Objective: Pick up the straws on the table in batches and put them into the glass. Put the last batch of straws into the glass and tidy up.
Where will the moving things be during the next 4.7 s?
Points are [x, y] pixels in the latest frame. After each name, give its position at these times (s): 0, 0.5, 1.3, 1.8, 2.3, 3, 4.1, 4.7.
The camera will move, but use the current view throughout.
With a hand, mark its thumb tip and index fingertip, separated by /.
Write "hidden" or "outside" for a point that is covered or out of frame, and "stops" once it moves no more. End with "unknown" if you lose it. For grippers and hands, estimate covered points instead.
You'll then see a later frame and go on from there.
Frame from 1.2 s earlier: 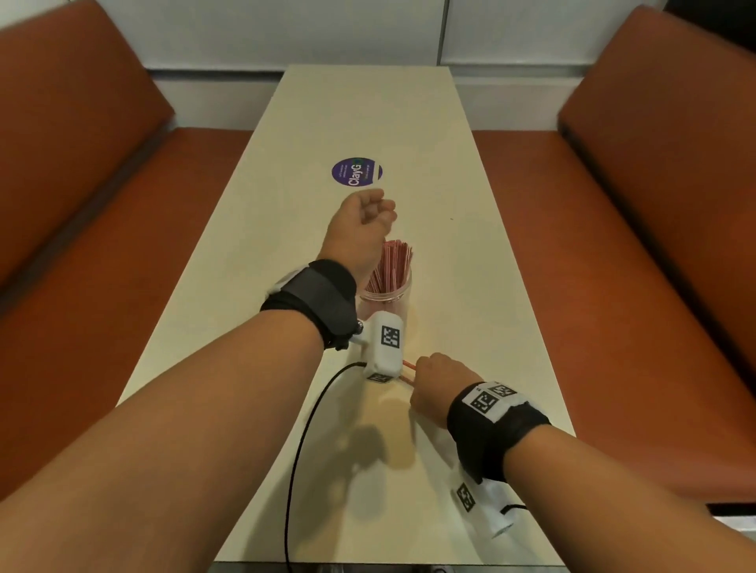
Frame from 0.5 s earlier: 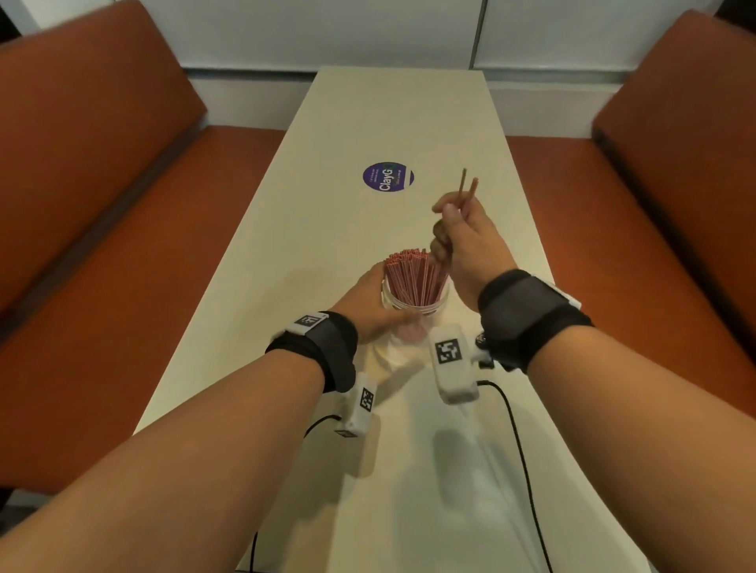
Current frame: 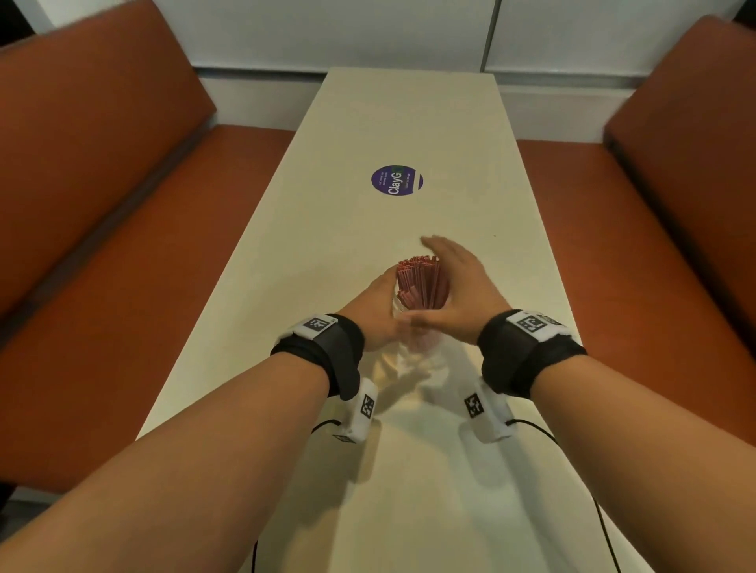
bundle of red striped straws: hidden hidden [218, 457] [225, 443] [339, 329] [439, 304] [328, 332] [423, 277]
clear plastic straw wrapper: hidden hidden [218, 457] [225, 443] [337, 340] [433, 325] [446, 376] hidden
left hand: [431, 324]/[414, 267] [423, 319]/[412, 267] [264, 430]/[208, 399] [212, 442]/[230, 410] [346, 335]/[359, 344] [412, 345]/[409, 369] [326, 279]/[343, 308] [444, 257]/[449, 267]
right hand: [399, 311]/[423, 236] [401, 273]/[391, 251] [384, 310]/[437, 256] [385, 309]/[438, 258] [404, 276]/[406, 285] [419, 310]/[393, 335] [419, 389]/[445, 333] [402, 321]/[421, 292]

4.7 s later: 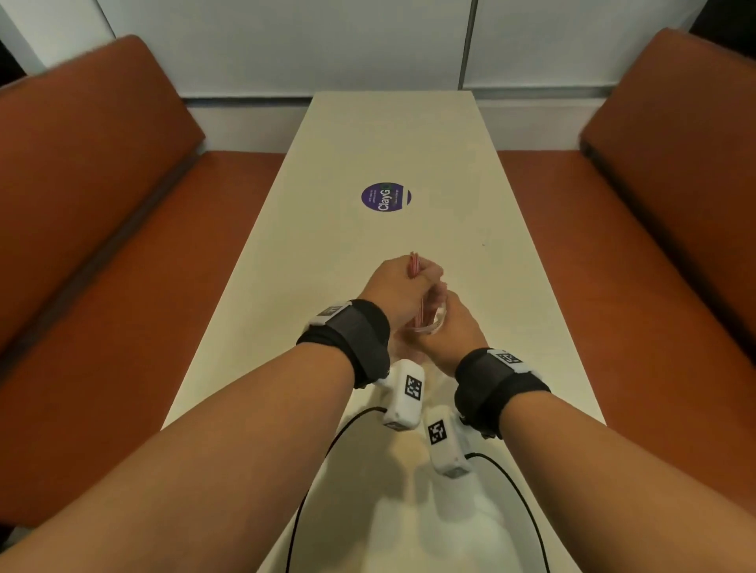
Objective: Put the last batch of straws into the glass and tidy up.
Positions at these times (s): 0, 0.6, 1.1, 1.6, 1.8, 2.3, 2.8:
clear plastic straw wrapper: hidden hidden [444, 407] [319, 358] [272, 399] [226, 465] [233, 473]
left hand: [436, 270]/[442, 278] [442, 281]/[439, 266] [358, 272]/[351, 261] [323, 387]/[322, 399] [273, 417]/[271, 434] [216, 503]/[199, 532] [213, 525]/[234, 510]
right hand: [400, 333]/[416, 304] [403, 332]/[419, 298] [429, 380]/[432, 370] [318, 360]/[305, 367] [271, 356]/[275, 355] [227, 398]/[244, 389] [242, 457]/[239, 449]

